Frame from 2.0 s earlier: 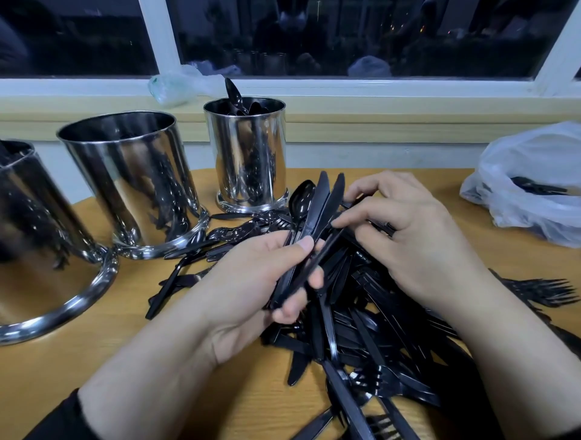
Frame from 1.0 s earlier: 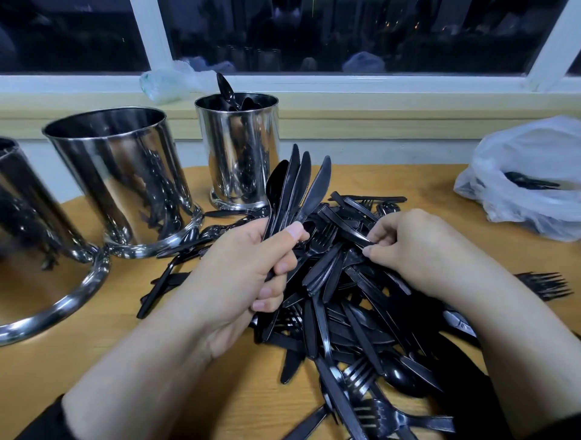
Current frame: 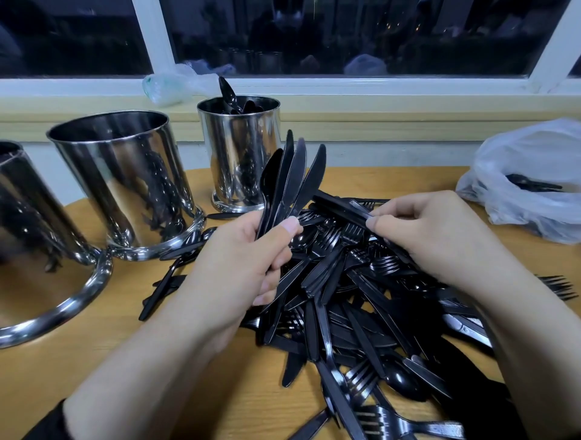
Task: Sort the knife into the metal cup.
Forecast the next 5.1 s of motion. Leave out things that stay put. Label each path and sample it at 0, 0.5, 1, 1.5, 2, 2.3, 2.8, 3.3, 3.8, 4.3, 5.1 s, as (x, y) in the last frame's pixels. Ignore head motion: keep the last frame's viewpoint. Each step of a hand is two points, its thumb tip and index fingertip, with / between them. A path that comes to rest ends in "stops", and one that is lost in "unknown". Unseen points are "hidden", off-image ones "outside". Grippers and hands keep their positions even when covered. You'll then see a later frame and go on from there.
bunch of black plastic knives: (281, 213) (278, 215) (295, 238) (315, 238) (317, 234) (325, 236) (336, 241) (339, 241) (340, 242) (347, 240) (337, 227)
black plastic spoon: (270, 184) (287, 175) (285, 193) (295, 201) (296, 201) (307, 201) (309, 207) (310, 211) (318, 210) (315, 214) (276, 192)
few black plastic knives: (363, 219) (336, 266) (333, 235) (333, 236) (334, 230) (342, 232) hidden hidden hidden hidden hidden
left hand: (291, 219)/(300, 236) (290, 214)/(299, 234) (292, 229)/(289, 253) (313, 236)/(310, 265) (309, 231)/(313, 262) (303, 220)/(340, 261) (322, 237)/(320, 280) (321, 231)/(337, 269) (314, 222)/(327, 300) (324, 236)/(332, 279) (309, 227)/(311, 247)
right hand: (366, 219)/(369, 229) (329, 264)/(330, 267) (391, 163)/(337, 212) (356, 198)/(342, 185) (350, 192)/(352, 216) (348, 199)/(358, 216) (343, 194)/(347, 217) (333, 202)/(339, 220) (335, 206)/(341, 213) (343, 202)/(342, 225) (350, 194)/(358, 216)

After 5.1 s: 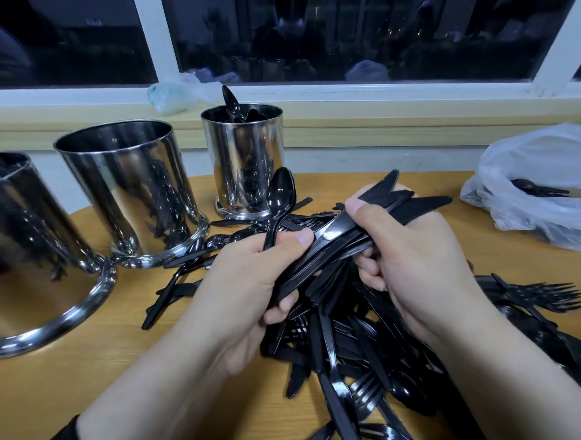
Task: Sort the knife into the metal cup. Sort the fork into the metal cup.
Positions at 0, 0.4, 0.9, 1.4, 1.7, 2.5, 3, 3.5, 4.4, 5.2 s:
bunch of black plastic knives: (340, 236) (343, 234) (307, 186) (68, 48) (31, 136) outside stops
black plastic spoon: (279, 201) (255, 196) (114, 163) outside outside (57, 179) (246, 44) hidden hidden hidden
bunch of black plastic forks: hidden hidden hidden hidden hidden hidden hidden hidden (339, 265) (361, 236)
left hand: (311, 237)/(314, 256) (283, 211)/(312, 238) (137, 178)/(176, 213) outside outside (48, 219)/(77, 225) (122, 184)/(142, 184) (177, 216)/(193, 220) (360, 270)/(329, 263) (351, 248)/(339, 259)
right hand: (353, 202)/(361, 225) (355, 198)/(351, 228) (287, 115)/(295, 176) outside outside (76, 151)/(62, 152) outside (241, 122)/(241, 130) (397, 236)/(389, 259) (375, 241)/(372, 274)

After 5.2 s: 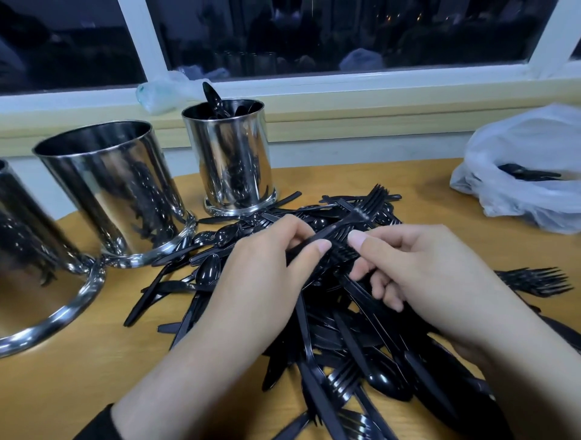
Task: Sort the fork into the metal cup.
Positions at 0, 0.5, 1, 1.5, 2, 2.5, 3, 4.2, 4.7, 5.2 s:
bunch of black plastic forks: (336, 227) (356, 227) (356, 242) (242, 198) (252, 200) (286, 236) (270, 216) (275, 217) (256, 201) (271, 215)
left hand: (327, 239)/(316, 251) (350, 249)/(337, 280) (349, 254)/(351, 286) (235, 202)/(262, 214) (246, 208)/(270, 217) (281, 235)/(299, 252) (270, 217)/(286, 236) (275, 218)/(291, 237) (257, 202)/(273, 224) (278, 219)/(289, 240)
right hand: (349, 231)/(348, 265) (351, 227)/(361, 259) (361, 225)/(341, 236) (313, 227)/(323, 227) (317, 226)/(330, 240) (328, 202)/(335, 215) (356, 221)/(359, 226) (345, 223)/(344, 224) (351, 162)/(336, 167) (334, 193)/(323, 185)

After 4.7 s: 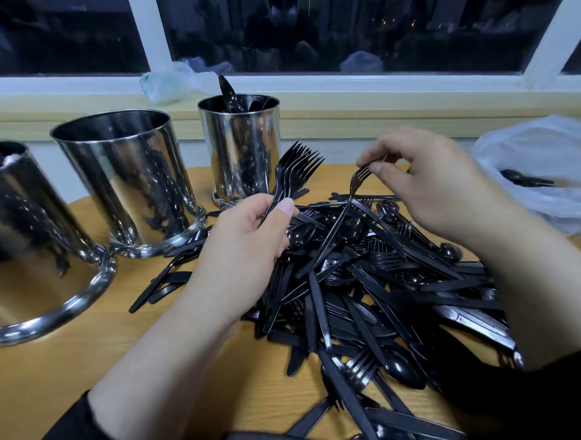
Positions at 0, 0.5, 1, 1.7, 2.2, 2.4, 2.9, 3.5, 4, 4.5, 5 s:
bunch of black plastic forks: (281, 195) (295, 209) (289, 207) (289, 206) (285, 204) (297, 213) (302, 221) (300, 218) (300, 217) (289, 209) (301, 217)
left hand: (284, 196)/(297, 218) (302, 213)/(311, 234) (297, 211)/(301, 230) (297, 209)/(300, 229) (294, 209)/(295, 237) (307, 217)/(315, 235) (318, 229)/(309, 248) (314, 226)/(303, 249) (313, 225)/(297, 249) (303, 215)/(299, 235) (318, 226)/(324, 245)
right hand: (371, 161)/(357, 165) (358, 189)/(351, 181) (367, 221)/(362, 219) (360, 231)/(350, 232) (394, 185)/(385, 191) (363, 206)/(360, 210) (377, 250)/(377, 255) (373, 266)/(372, 257) (372, 263)/(378, 260) (418, 171)/(404, 165) (359, 207)/(365, 177)

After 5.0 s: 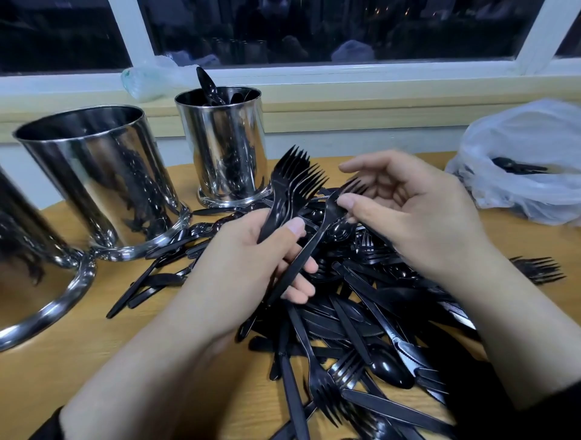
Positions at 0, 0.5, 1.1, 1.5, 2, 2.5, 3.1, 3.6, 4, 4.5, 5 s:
bunch of black plastic forks: (281, 213) (292, 219) (285, 219) (273, 208) (284, 208) (308, 226) (313, 232) (317, 225) (319, 214) (284, 179) (134, 27)
left hand: (298, 221)/(305, 241) (316, 234)/(308, 258) (304, 230)/(292, 252) (292, 218)/(284, 245) (306, 223)/(316, 233) (347, 251)/(330, 279) (344, 258)/(314, 278) (332, 246)/(323, 256) (319, 232)/(317, 251) (267, 187)/(277, 208) (82, 171)/(111, 171)
right hand: (340, 200)/(343, 169) (353, 175)/(362, 173) (363, 257)/(369, 253) (374, 188)/(374, 192) (336, 198)/(344, 184) (326, 198)/(328, 165) (328, 203)/(317, 203) (333, 191)/(334, 208) (339, 184)/(329, 173) (301, 140)/(302, 149) outside

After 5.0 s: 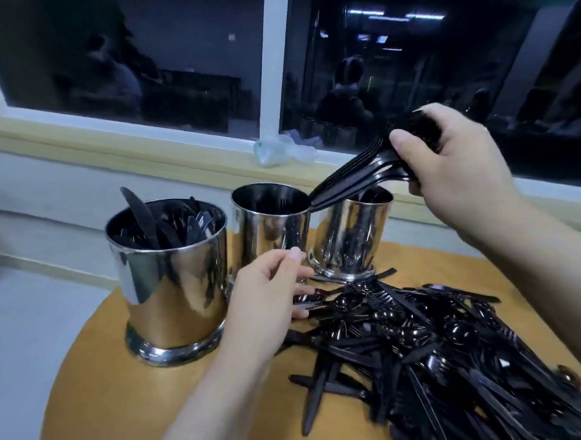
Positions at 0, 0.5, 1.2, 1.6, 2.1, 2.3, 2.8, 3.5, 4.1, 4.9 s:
bunch of black plastic forks: (372, 171) (272, 191) hidden hidden hidden hidden hidden hidden hidden hidden
left hand: (296, 249)/(314, 253) (263, 248)/(278, 256) (420, 355)/(421, 366) outside outside outside outside outside outside outside
right hand: (395, 131)/(401, 148) (262, 178)/(271, 175) (475, 313)/(471, 324) outside outside outside outside outside outside outside

